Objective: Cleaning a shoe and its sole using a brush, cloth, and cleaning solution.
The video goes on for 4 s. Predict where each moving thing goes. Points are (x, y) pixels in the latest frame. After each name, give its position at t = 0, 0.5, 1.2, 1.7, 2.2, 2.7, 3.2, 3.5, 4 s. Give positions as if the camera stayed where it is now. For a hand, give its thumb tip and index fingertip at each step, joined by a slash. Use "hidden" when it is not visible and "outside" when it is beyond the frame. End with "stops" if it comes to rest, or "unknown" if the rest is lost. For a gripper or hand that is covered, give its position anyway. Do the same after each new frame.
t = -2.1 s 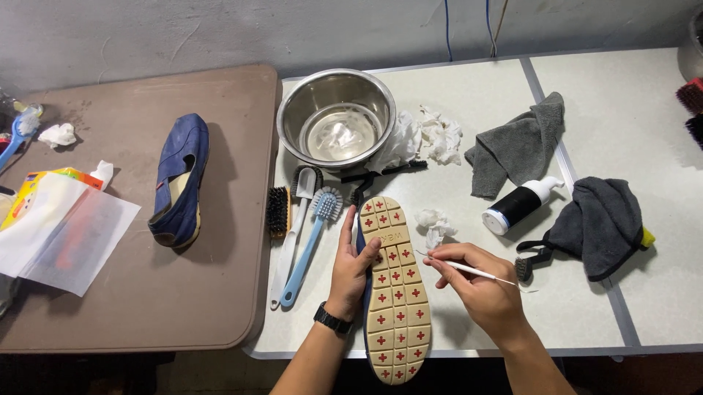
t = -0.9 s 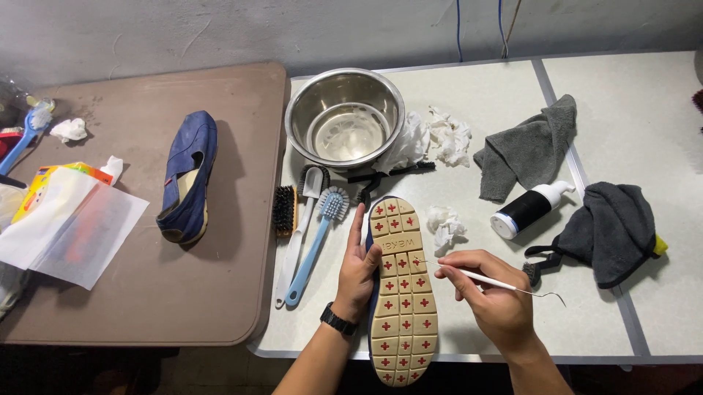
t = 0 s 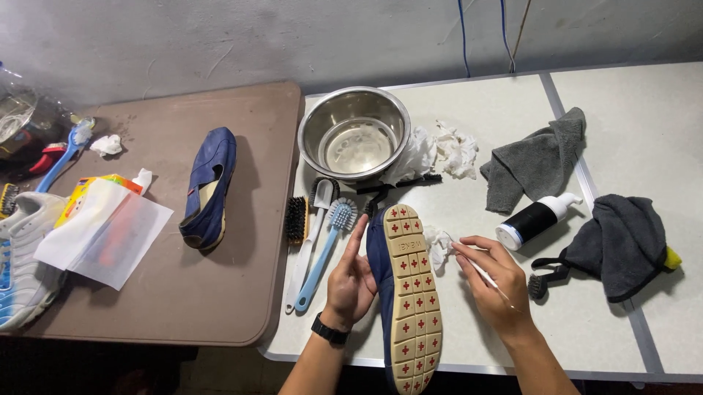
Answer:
blue canvas slip-on shoe: (406, 298) (406, 285) (415, 261) (405, 263) stops
thin white pick tool: (484, 275) (487, 284) (443, 268) stops
left hand: (353, 242)/(363, 218) (365, 245)/(370, 229) (289, 258)/(350, 226) (310, 284)/(359, 233) (317, 288)/(357, 241) (303, 282)/(348, 232) (304, 299)/(321, 237) (303, 314)/(313, 244) (278, 308)/(290, 249)
right hand: (459, 260)/(456, 242) (462, 271)/(453, 255) (420, 304)/(426, 261) (367, 326)/(366, 310) (369, 331)/(370, 325) (373, 324)/(369, 314) (364, 323)/(361, 312) (360, 320)/(360, 320) (373, 177)/(373, 174)

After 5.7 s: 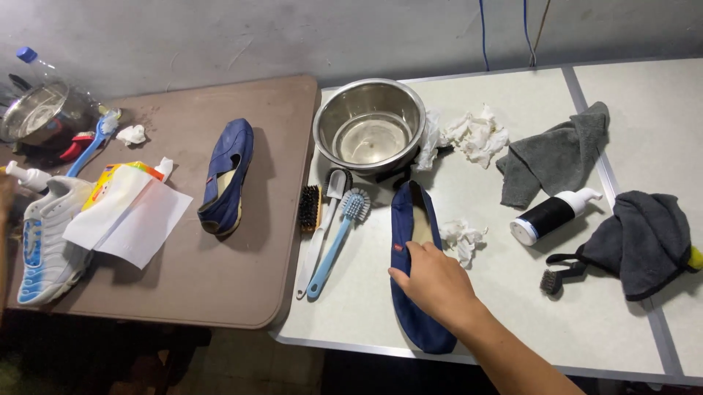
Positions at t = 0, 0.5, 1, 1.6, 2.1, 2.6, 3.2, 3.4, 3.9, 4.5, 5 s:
blue canvas slip-on shoe: (418, 267) (429, 271) (368, 276) (380, 278) (395, 280) (394, 269) (399, 275) (408, 271) (394, 289) (389, 296) (398, 294)
thin white pick tool: (455, 266) (455, 266) (455, 266) (458, 260) (483, 298) (376, 296) (326, 246) stops
black and white foam pump bottle: (550, 216) (550, 216) (550, 216) (550, 216) (550, 216) (550, 216) (550, 216) (551, 221) (549, 235) (471, 312) (483, 310)
right hand: (394, 270)/(412, 245) (415, 288)/(413, 282) (386, 295)/(381, 296) (453, 275)/(440, 273) (478, 303)/(458, 302) (382, 283)/(364, 276) (410, 243)/(405, 225) (537, 198)/(588, 182) (555, 217)/(571, 171) (445, 311)/(437, 260) (459, 311)/(446, 263)

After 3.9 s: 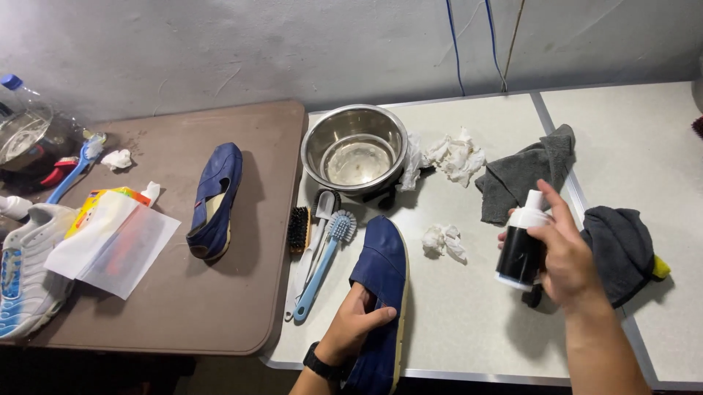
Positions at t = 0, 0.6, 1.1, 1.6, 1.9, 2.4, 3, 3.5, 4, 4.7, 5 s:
blue canvas slip-on shoe: (380, 300) (378, 307) (387, 305) (390, 303) (394, 306) (393, 305) (395, 306) (398, 311) (374, 309) (373, 303) (384, 291)
black and white foam pump bottle: (523, 244) (455, 320) (465, 317) (477, 320) (476, 314) (455, 295) (467, 296) (473, 290) (527, 236) (521, 235) (521, 235)
left hand: (395, 307)/(385, 261) (353, 279)/(380, 276) (409, 333)/(401, 290) (436, 361)/(420, 293) (432, 350)/(413, 314) (430, 345)/(414, 330) (427, 349)/(412, 344) (431, 359)/(413, 336) (357, 302)/(376, 278) (347, 336)/(363, 277) (375, 269)/(401, 261)
right hand: (526, 227)/(539, 184) (430, 320)/(421, 271) (443, 319)/(429, 273) (447, 320)/(427, 283) (444, 310)/(422, 276) (416, 295)/(398, 272) (427, 296)/(418, 277) (451, 286)/(442, 232) (506, 234)/(562, 195) (451, 299)/(456, 260) (436, 328)/(432, 309)

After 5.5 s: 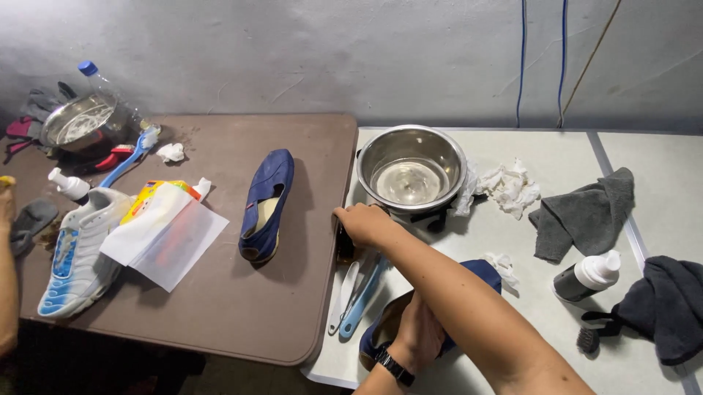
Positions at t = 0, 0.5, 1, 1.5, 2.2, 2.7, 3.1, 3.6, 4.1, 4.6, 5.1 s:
wooden brush with black bristles: (345, 246) (343, 262) (335, 274) (391, 245) (424, 282) (411, 239) (404, 180) (413, 148) (452, 187) (497, 271) (464, 294)
left hand: (428, 277)/(452, 278) (438, 282)/(456, 280) (427, 285)/(441, 281) (439, 278)/(452, 271) (425, 343)/(446, 331) (411, 281)/(451, 276) (423, 273)/(457, 272) (426, 273)/(462, 274) (430, 270)/(459, 271) (423, 271)/(474, 279) (421, 273)/(473, 278)
right hand: (359, 224)/(339, 217) (367, 259)/(327, 231) (340, 295)/(313, 230) (398, 280)/(364, 225) (420, 320)/(392, 251) (404, 270)/(397, 219) (392, 188)/(412, 176) (401, 161)/(414, 143) (443, 195)/(453, 175) (467, 294)/(481, 255) (449, 318)/(457, 272)

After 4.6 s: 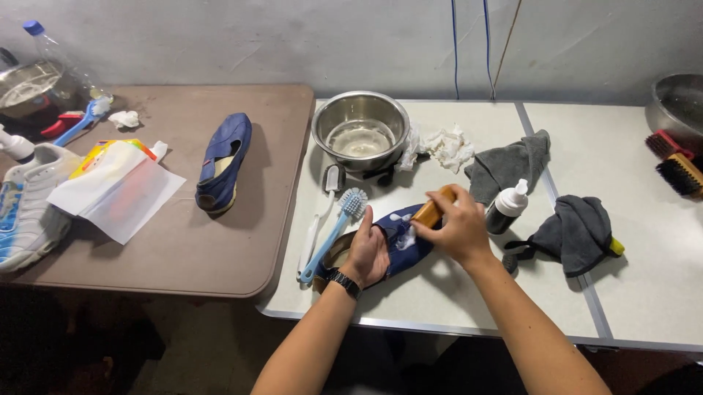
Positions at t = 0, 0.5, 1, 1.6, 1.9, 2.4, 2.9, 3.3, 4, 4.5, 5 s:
wooden brush with black bristles: (434, 207) (406, 229) (395, 220) (418, 212) (411, 217) (425, 210) (434, 210) (409, 235) (425, 227) (407, 251) (406, 270)
left hand: (369, 207)/(415, 214) (367, 207)/(414, 214) (359, 201)/(412, 210) (348, 197)/(414, 208) (351, 196)/(415, 209) (352, 194)/(421, 212) (356, 200)/(420, 215) stops
right hand: (410, 231)/(422, 196) (394, 253)/(401, 212) (387, 235)/(392, 202) (388, 232)/(406, 202) (388, 232)/(407, 202) (396, 226)/(418, 199) (401, 227)/(421, 197) (396, 249)/(412, 211) (400, 257)/(413, 214) (398, 279)/(405, 237) (397, 288)/(410, 250)

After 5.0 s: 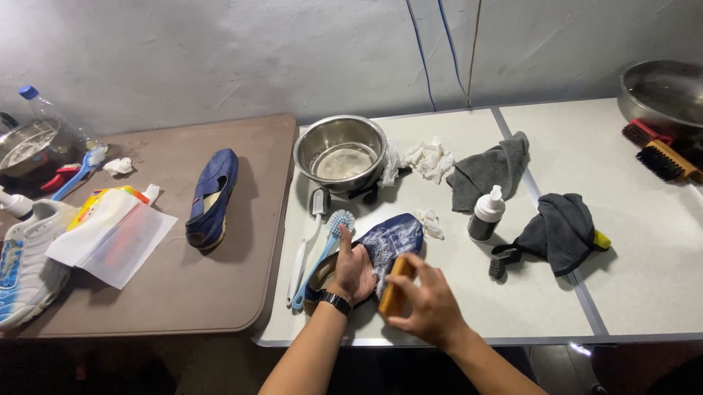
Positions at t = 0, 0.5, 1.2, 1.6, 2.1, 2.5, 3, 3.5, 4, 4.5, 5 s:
blue canvas slip-on shoe: (368, 261) (371, 256) (365, 265) (364, 267) (367, 267) (369, 268) (367, 273) stops
wooden brush with black bristles: (395, 285) (425, 251) (397, 231) (400, 226) (403, 233) (390, 254) (390, 244) (398, 260) (398, 269) (399, 247) (397, 248)
left hand: (342, 223)/(390, 230) (343, 218)/(394, 225) (340, 223)/(404, 231) (338, 222)/(407, 229) (340, 225)/(405, 229) (341, 228)/(405, 236) (344, 228)/(408, 237) (346, 231)/(408, 236) (345, 232)/(408, 238) (342, 228)/(407, 232) (338, 235)/(401, 229)
right hand: (389, 305)/(397, 265) (403, 279)/(419, 244) (382, 258)/(390, 221) (382, 250)/(394, 216) (387, 266)/(389, 225) (388, 282)/(381, 237) (407, 272)/(383, 237) (415, 289)/(390, 259) (413, 293)/(385, 262) (411, 284)/(387, 248) (389, 273)/(391, 228)

